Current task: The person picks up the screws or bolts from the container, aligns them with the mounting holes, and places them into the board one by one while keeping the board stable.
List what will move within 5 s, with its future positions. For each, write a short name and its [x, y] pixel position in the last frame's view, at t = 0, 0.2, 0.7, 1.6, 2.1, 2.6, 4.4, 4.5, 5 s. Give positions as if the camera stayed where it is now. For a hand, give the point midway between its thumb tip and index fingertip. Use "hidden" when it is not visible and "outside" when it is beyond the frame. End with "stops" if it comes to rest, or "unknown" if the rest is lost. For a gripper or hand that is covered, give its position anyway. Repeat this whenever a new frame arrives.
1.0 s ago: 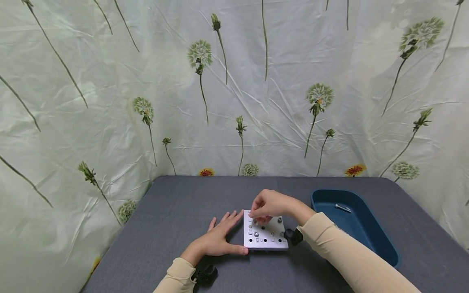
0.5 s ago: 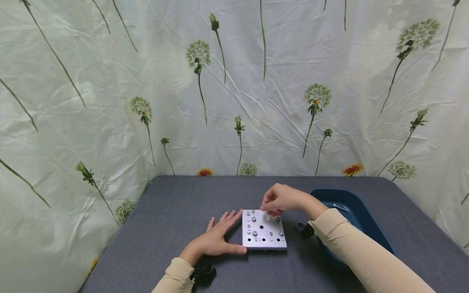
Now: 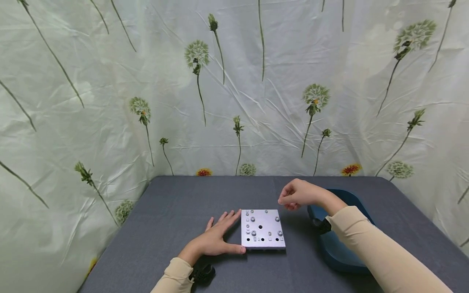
long silver bolt: [338, 207] [338, 207] [338, 207] [338, 207] [338, 207] hidden hidden [326, 209] [326, 209]
right hand: [278, 206] [284, 204] [299, 200] [331, 202] [337, 206] [329, 211] unknown

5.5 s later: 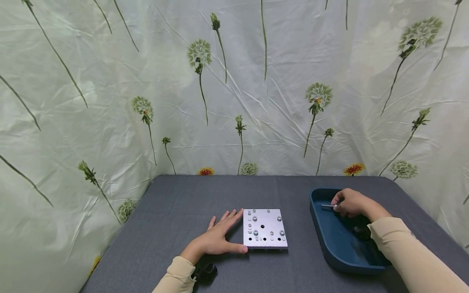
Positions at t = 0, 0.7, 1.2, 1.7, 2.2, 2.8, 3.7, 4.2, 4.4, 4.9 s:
long silver bolt: [329, 206] [323, 198] [313, 194] [297, 193] [286, 198] [273, 207] [263, 221] stops
right hand: [334, 209] [328, 201] [317, 197] [300, 196] [288, 200] [272, 206] [261, 219] [257, 217] stops

